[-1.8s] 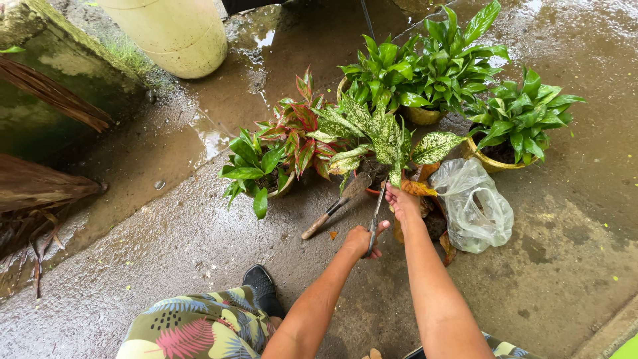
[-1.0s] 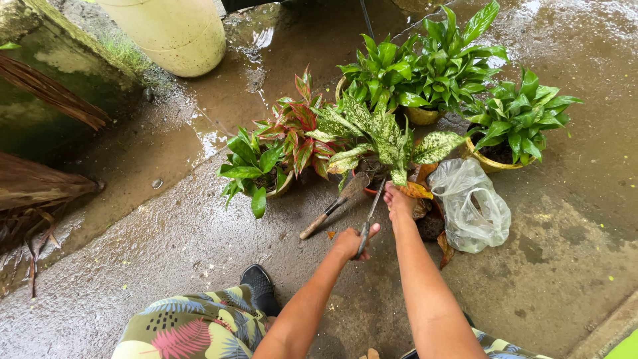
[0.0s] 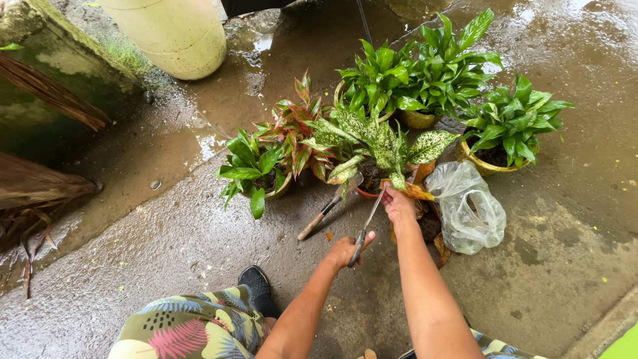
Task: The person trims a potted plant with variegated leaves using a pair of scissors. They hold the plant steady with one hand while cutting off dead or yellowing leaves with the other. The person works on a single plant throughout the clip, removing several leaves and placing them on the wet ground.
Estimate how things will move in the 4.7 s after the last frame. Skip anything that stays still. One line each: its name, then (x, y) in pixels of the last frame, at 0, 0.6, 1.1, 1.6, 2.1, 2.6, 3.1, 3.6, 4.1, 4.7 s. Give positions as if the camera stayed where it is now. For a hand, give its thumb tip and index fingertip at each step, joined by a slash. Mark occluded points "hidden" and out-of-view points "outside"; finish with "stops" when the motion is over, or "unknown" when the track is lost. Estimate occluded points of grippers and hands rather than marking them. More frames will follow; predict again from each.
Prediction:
left hand: (374, 234)/(357, 257) (374, 234)/(358, 257) (364, 232)/(352, 248) (375, 232)/(362, 252) (377, 222)/(362, 245) (373, 222)/(363, 246) (376, 222)/(365, 246) (377, 226)/(365, 250) (379, 221)/(363, 243) (378, 221)/(366, 246)
right hand: (386, 181)/(386, 181) (383, 185)/(384, 185) (379, 197)/(379, 208) (387, 191)/(389, 187) (383, 187)/(386, 184) (392, 186)/(393, 186) (386, 188)/(389, 186) (385, 188)/(386, 187) (384, 187)/(385, 186) (390, 186)/(390, 184)

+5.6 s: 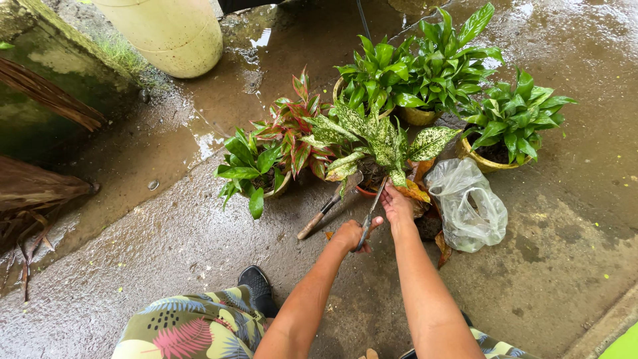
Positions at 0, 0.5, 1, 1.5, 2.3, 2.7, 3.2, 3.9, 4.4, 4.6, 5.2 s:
right hand: (387, 183)/(388, 181) (388, 187)/(388, 187) (388, 182)/(389, 181) (395, 183)/(396, 185) (391, 183)/(392, 182) (390, 182)/(391, 181) (389, 184)/(392, 183) (391, 184)/(393, 183) (388, 185)/(391, 185) (389, 186)/(390, 187) (393, 185)/(399, 189)

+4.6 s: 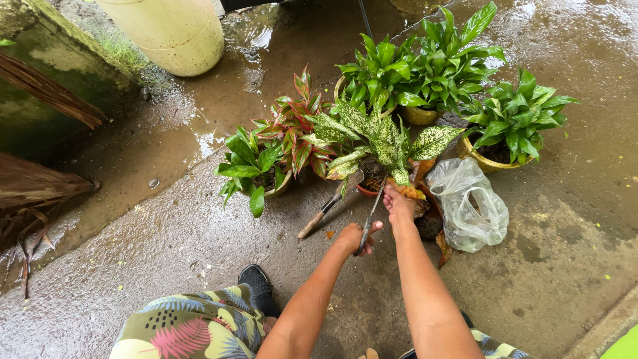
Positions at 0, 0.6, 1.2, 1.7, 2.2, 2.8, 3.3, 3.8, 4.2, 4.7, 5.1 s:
metal scissors: (369, 221) (361, 220) (352, 218) (348, 221) (362, 204) (361, 205) (357, 203) (356, 205) (359, 202) (352, 210) (356, 228)
withered yellow-brown leaf: (411, 192) (407, 183) (415, 185) (408, 190) (383, 205) (381, 205) (376, 213) (377, 209) (372, 211) (377, 194) (379, 188)
left hand: (381, 222)/(370, 245) (372, 215)/(364, 240) (362, 221)/(345, 238) (359, 229)/(339, 241) (362, 218)/(357, 209) (363, 218)/(358, 208) (366, 216)/(369, 211) (368, 210)/(371, 212) (368, 213)/(360, 211) (366, 219)/(356, 225) (367, 232)/(354, 248)
right hand: (389, 186)/(390, 187) (393, 185)/(399, 189) (398, 184)/(401, 185) (390, 192)/(390, 191) (380, 216)/(380, 212) (382, 208)/(381, 205) (393, 198)/(393, 208) (384, 205)/(390, 199) (376, 215)/(374, 208) (380, 199)/(382, 197) (379, 187)/(381, 187)

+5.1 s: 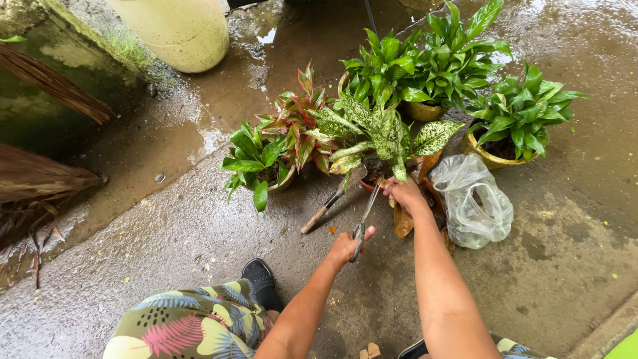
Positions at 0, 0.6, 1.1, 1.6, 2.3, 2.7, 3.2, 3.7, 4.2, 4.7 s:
metal scissors: (361, 225) (363, 221) (362, 221) (361, 215) (353, 211) (354, 220) (363, 219) stops
left hand: (371, 229)/(359, 245) (374, 217)/(365, 240) (375, 220)/(365, 243) (373, 210)/(363, 237) (361, 202)/(358, 232) (362, 216)/(355, 240) (375, 219)/(363, 245) (373, 210)/(364, 244) (376, 210)/(369, 243) (372, 208)/(362, 239)

